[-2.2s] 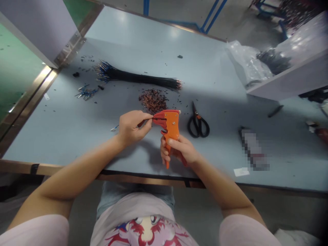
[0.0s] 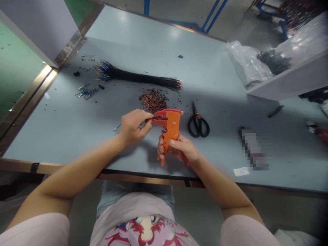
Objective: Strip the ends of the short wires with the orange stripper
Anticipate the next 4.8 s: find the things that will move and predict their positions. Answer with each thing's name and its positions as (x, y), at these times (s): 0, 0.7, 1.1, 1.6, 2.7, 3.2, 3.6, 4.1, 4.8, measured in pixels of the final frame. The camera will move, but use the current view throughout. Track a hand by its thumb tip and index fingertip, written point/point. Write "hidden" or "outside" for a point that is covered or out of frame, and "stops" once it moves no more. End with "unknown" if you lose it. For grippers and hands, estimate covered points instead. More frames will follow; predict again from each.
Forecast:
orange wire stripper: (172, 131) (173, 133) (176, 136) (176, 135) (173, 133) (182, 123) (148, 143) (152, 147) (152, 147)
short black wire: (139, 123) (138, 128) (139, 129) (139, 129) (139, 126) (123, 110) (108, 99) (144, 120) (129, 107)
left hand: (151, 120)/(154, 120) (151, 121)/(153, 122) (151, 124)/(153, 124) (151, 123)/(154, 123) (151, 121)/(151, 123) (133, 102)/(135, 103) (120, 93)/(122, 91) (159, 129)/(164, 128) (143, 106)/(144, 106)
right hand: (169, 141)/(162, 143) (169, 142)/(167, 148) (171, 145)/(171, 153) (171, 144)/(169, 151) (166, 140)/(170, 147) (181, 125)/(170, 127) (150, 151)/(151, 139) (167, 129)/(163, 128) (174, 128)/(170, 116)

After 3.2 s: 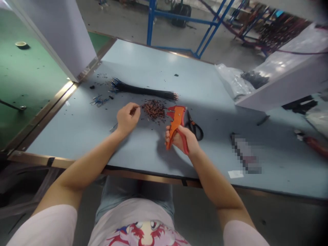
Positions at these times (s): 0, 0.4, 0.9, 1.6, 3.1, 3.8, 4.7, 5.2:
orange wire stripper: (177, 125) (149, 143) (153, 145) stops
short black wire: (129, 115) (118, 106) (146, 123) (134, 112) (151, 127) (139, 115) (166, 125) (175, 127)
left hand: (138, 108)/(139, 109) (128, 101)/(130, 100) (158, 131)/(162, 130) (146, 112)/(146, 112) (159, 131)/(161, 130) (148, 113)/(147, 113) (162, 133)/(161, 134) (161, 137)/(163, 138)
right hand: (176, 127)/(168, 129) (151, 151)/(152, 140) (165, 131)/(162, 131) (171, 131)/(168, 120) (166, 132)/(164, 133) (165, 134)/(164, 134) (164, 135)/(163, 127) (172, 129)/(169, 129)

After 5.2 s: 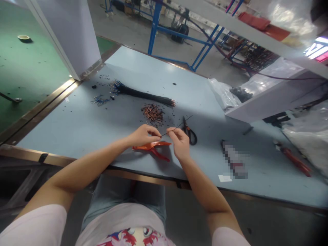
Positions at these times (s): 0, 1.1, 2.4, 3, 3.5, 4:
short black wire: (173, 130) (171, 132) (166, 135) (140, 116) (153, 131) (132, 106)
left hand: (160, 139)/(161, 139) (152, 122)/(151, 123) (160, 136)/(160, 137) (147, 111)/(146, 110) (156, 133)/(159, 133) (136, 106)/(138, 106)
right hand: (170, 132)/(168, 132) (168, 133)/(167, 134) (166, 135)/(164, 135) (153, 146)/(154, 141) (167, 134)/(166, 134) (163, 140)/(163, 137)

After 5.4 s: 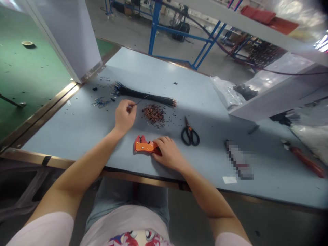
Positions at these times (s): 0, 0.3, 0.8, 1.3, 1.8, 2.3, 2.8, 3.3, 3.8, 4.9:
orange wire stripper: (151, 148) (168, 132) (166, 134) (168, 137) (170, 136) stops
short black wire: (131, 107) (130, 107) (140, 121) (142, 122) (143, 124) (142, 124) (144, 125) (144, 125) (143, 125) (141, 124)
left hand: (134, 107)/(135, 106) (134, 106)/(135, 106) (148, 118)/(149, 119) (150, 121)/(151, 122) (150, 124)/(155, 122) stops
right hand: (154, 154)/(153, 144) (168, 138)/(163, 134) (167, 135)/(159, 136) (173, 133)/(159, 139) (174, 138)/(159, 137) (172, 141)/(159, 137) (171, 140)/(159, 137) stops

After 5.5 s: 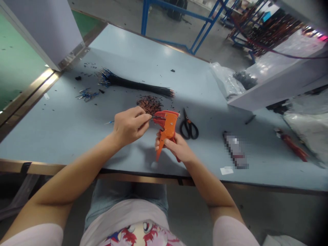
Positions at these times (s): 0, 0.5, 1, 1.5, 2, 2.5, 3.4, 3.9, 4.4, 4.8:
orange wire stripper: (169, 132) (170, 132) (170, 132) (171, 132) (170, 133) (171, 133) (153, 138) (153, 142) stops
short black wire: (134, 121) (134, 121) (135, 121) (135, 121) (136, 123) (137, 123) (123, 107) (133, 116) (144, 126) (118, 102)
left hand: (147, 120)/(151, 118) (150, 120)/(151, 119) (150, 121)/(151, 120) (149, 121)/(151, 119) (149, 121)/(151, 120) (149, 122)/(150, 124) (136, 104)/(140, 102) (150, 121)/(153, 120) (157, 131)/(159, 130) (134, 103)/(136, 103)
right hand: (164, 141)/(159, 136) (163, 142)/(161, 137) (162, 143)/(160, 138) (162, 142)/(162, 142) (160, 143)/(162, 145) (160, 140)/(167, 148) (151, 145)/(153, 132) (163, 135)/(163, 131) (165, 133)/(161, 133) (181, 123)/(177, 122)

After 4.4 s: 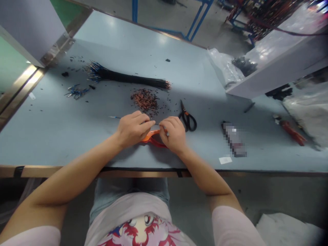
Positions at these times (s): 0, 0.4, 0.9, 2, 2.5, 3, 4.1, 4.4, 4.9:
orange wire stripper: (150, 137) (150, 137) (150, 137) (150, 137) (150, 137) (150, 137) (155, 122) (168, 115) (164, 118)
short black wire: (138, 121) (108, 97) (121, 105) (137, 119) (142, 122) (145, 122) (116, 94) (115, 92) (138, 113)
left hand: (153, 125)/(155, 125) (125, 97)/(127, 97) (135, 103)/(136, 102) (146, 120)/(149, 119) (149, 122)/(152, 122) (151, 123)/(154, 123) (119, 93)/(124, 93) (119, 93)/(123, 91) (143, 111)/(146, 112)
right hand: (162, 127)/(157, 127) (177, 115)/(173, 115) (167, 120)/(164, 118) (160, 127)/(161, 121) (167, 124)/(163, 125) (168, 123)/(165, 125) (157, 128)/(159, 119) (169, 122)/(162, 120) (168, 119)/(154, 123)

